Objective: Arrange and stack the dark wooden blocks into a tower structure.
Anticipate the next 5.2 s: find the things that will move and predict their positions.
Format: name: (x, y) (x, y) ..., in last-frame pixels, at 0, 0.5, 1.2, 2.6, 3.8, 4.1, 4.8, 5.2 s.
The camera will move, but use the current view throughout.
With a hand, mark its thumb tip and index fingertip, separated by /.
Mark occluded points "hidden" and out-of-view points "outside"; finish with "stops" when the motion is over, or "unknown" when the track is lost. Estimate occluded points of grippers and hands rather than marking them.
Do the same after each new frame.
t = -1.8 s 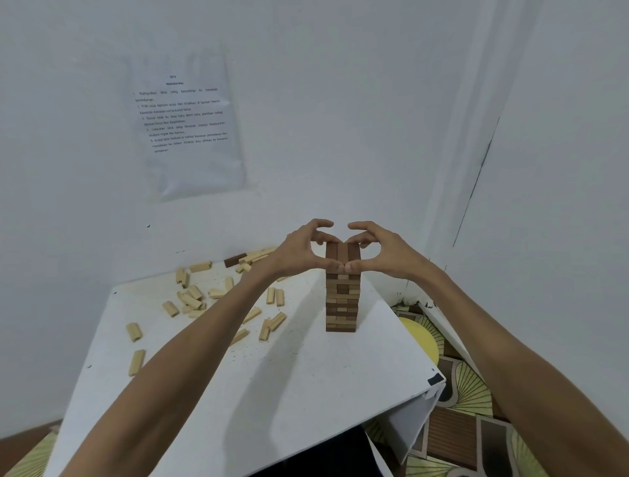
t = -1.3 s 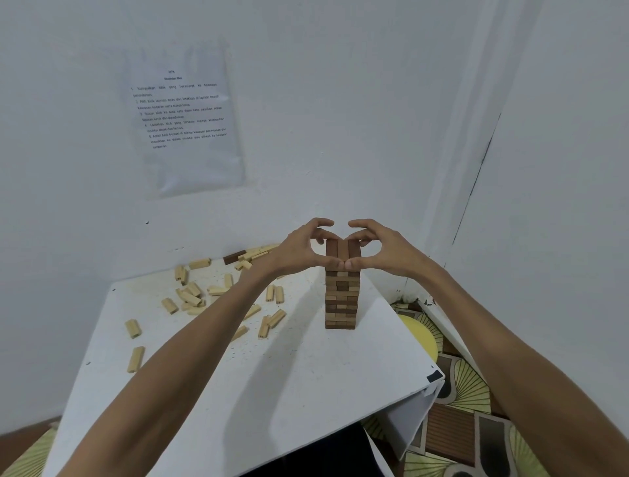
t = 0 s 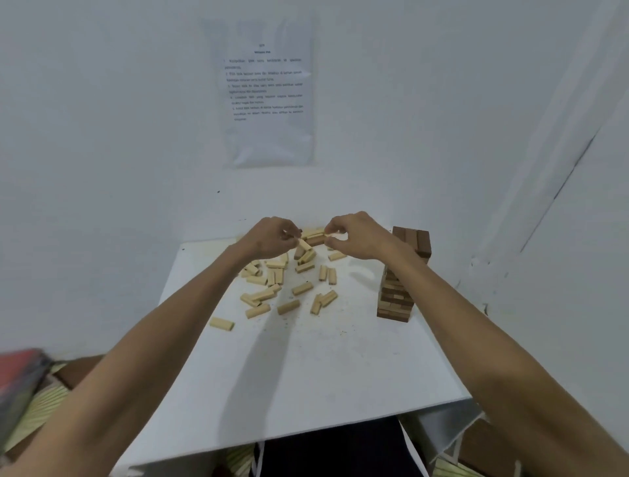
dark brown wooden block: (295, 231) (295, 231) (292, 232) (287, 238) (273, 237) (270, 266) (270, 324) (267, 315)
medium brown wooden block: (316, 241) hidden hidden (309, 242) (295, 238) (293, 268) (290, 287) (289, 298)
tan brown wooden block: (299, 253) (299, 253) (299, 253) (299, 253) (290, 245) (290, 277) (296, 326) (291, 308)
left hand: (296, 240)/(298, 237) (289, 239)/(291, 233) (283, 239)/(284, 229) (278, 241)/(276, 232) (263, 242)/(266, 239) (258, 270)/(264, 267) (258, 329)/(263, 325) (254, 322)/(260, 316)
right hand: (326, 239)/(328, 231) (316, 242)/(313, 241) (306, 246)/(313, 245) (316, 244)/(311, 227) (289, 250)/(298, 223) (293, 285)/(295, 247) (305, 333)/(290, 290) (301, 313)/(286, 279)

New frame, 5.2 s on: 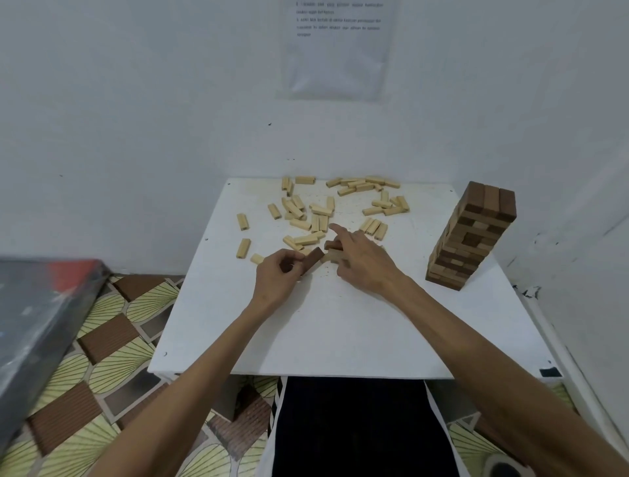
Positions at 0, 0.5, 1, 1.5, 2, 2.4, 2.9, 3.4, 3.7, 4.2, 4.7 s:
dark brown wooden block: (311, 260) (300, 257) (305, 260) (306, 259) (329, 280) stops
medium brown wooden block: (334, 246) (328, 262) (329, 258) (336, 268) (332, 292) (329, 289) stops
tan brown wooden block: (335, 257) (329, 269) (334, 270) (335, 277) (333, 303) (331, 300) (328, 299) stops
left hand: (297, 264)/(303, 260) (284, 262)/(290, 257) (290, 263)/(295, 258) (290, 263)/(294, 257) (312, 279)/(319, 278) (327, 311)/(312, 268) (325, 310)/(316, 280) (323, 310)/(313, 283) (323, 310)/(311, 285) stops
right hand: (345, 264)/(334, 226) (340, 270)/(325, 238) (340, 279)/(336, 245) (341, 289)/(338, 247) (336, 310)/(337, 264) (337, 305)/(340, 263) (336, 304)/(331, 271) (336, 306)/(332, 273) (335, 306)/(332, 276) stops

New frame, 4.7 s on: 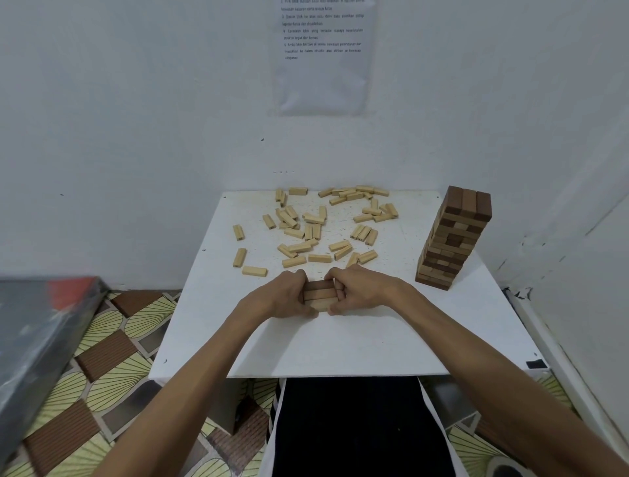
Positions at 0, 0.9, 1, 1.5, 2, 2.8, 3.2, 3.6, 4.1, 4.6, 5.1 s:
dark brown wooden block: (318, 285) (320, 284) (321, 279) (338, 226) (420, 173) (474, 184) stops
medium brown wooden block: (319, 294) (322, 293) (322, 288) (338, 234) (421, 180) (475, 189) stops
tan brown wooden block: (320, 304) (323, 303) (323, 298) (337, 243) (417, 191) (470, 199) stops
left hand: (317, 313)/(303, 291) (319, 313)/(308, 287) (318, 307)/(310, 280) (330, 251)/(329, 219) (407, 200)/(409, 159) (460, 205)/(466, 166) (461, 207)/(465, 167) (461, 208)/(464, 171) (454, 216)/(464, 172) (458, 217)/(467, 170) (456, 220)/(470, 164)
right hand: (328, 311)/(328, 283) (330, 310)/(330, 282) (330, 303)/(330, 275) (347, 251)/(346, 226) (425, 197)/(423, 160) (478, 207)/(477, 162) (478, 209)/(477, 165) (478, 210)/(478, 168) (475, 220)/(474, 170) (473, 224)/(472, 172) (472, 225)/(473, 169)

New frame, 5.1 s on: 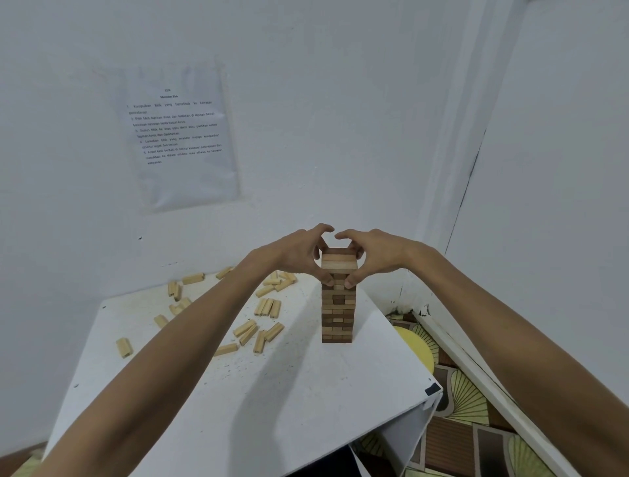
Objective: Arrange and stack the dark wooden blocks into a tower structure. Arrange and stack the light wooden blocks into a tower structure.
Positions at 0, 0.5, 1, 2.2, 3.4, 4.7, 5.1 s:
light wooden block: hidden hidden hidden (144, 397) (169, 412) (172, 410) (195, 416)
light wooden block: hidden hidden hidden hidden (168, 402) (175, 399) (199, 404)
light wooden block: hidden hidden hidden (187, 372) (181, 413) (176, 417) (197, 424)
left hand: (333, 284)/(333, 232) (332, 285)/(331, 234) (321, 280)/(315, 245) (156, 391)/(144, 375) (172, 425)/(164, 393) (175, 424)/(162, 407) (196, 432)/(188, 404)
right hand: (346, 285)/(337, 235) (347, 285)/(337, 238) (321, 264)/(323, 229) (200, 372)/(196, 358) (199, 403)/(179, 380) (190, 413)/(182, 390) (207, 425)/(205, 401)

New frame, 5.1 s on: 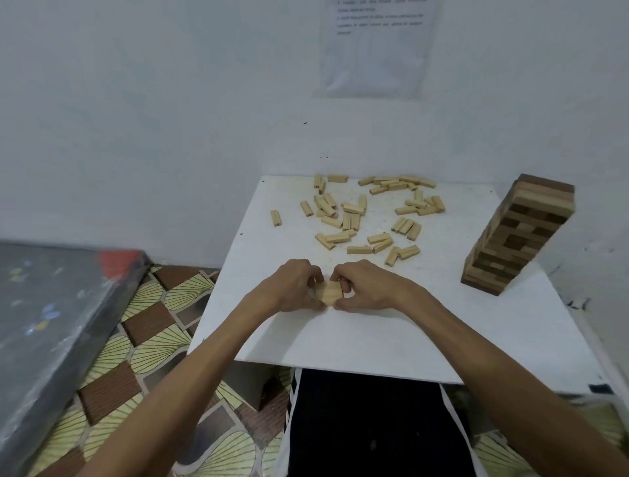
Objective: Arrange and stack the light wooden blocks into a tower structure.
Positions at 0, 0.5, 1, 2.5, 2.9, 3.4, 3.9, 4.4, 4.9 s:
light wooden block: (330, 292) (438, 320) (358, 307) (290, 300) (282, 298) (275, 297) stops
light wooden block: (330, 285) (441, 313) (359, 301) (289, 293) (281, 291) (274, 291) stops
light wooden block: (331, 299) (437, 328) (358, 316) (291, 307) (282, 305) (277, 304) stops
left hand: (324, 305)/(320, 282) (433, 333)/(430, 307) (354, 323)/(350, 297) (286, 315)/(282, 292) (277, 313)/(272, 290) (272, 312)/(266, 290) stops
right hand: (335, 304)/(335, 285) (446, 336)/(445, 310) (366, 323)/(363, 301) (299, 312)/(295, 288) (290, 311)/(285, 287) (283, 310)/(279, 287) stops

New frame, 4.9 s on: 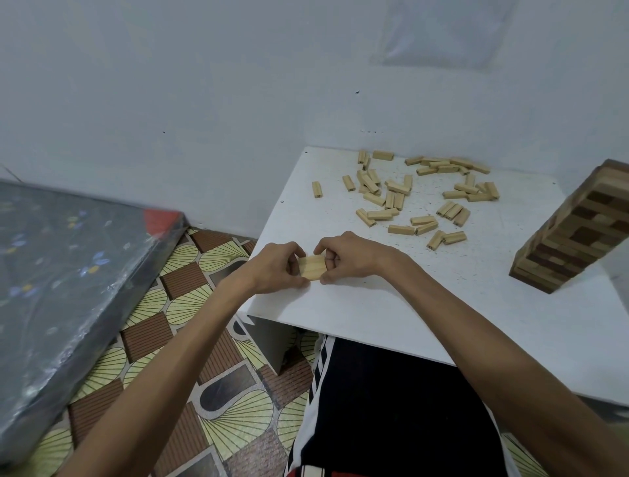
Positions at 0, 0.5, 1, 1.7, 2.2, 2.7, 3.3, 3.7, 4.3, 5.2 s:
light wooden block: (365, 217) (365, 217) (365, 217) (365, 215) (362, 219) (367, 226) (370, 235) (371, 237) (381, 255) (388, 277)
light wooden block: (401, 229) (401, 229) (401, 229) (401, 229) (401, 229) (403, 229) (404, 242) (404, 242) (402, 255) (407, 281)
light wooden block: (379, 215) (379, 215) (379, 215) (381, 214) (391, 216) hidden hidden hidden hidden (421, 276)
left hand: (306, 283)/(303, 260) (305, 283)/(303, 260) (316, 258)/(312, 240) (376, 227)/(361, 203) (368, 229)/(359, 206) (373, 236)/(365, 212) (374, 247)/(369, 220) (376, 247)/(370, 221) (385, 268)/(381, 233) (397, 292)/(385, 256)
right hand: (321, 278)/(316, 253) (321, 279)/(317, 256) (344, 250)/(345, 234) (385, 216)/(382, 204) (401, 222)/(397, 212) (401, 236)/(398, 218) (395, 245)/(401, 230) (401, 249)/(401, 237) (400, 262)/(402, 239) (417, 273)/(423, 270)

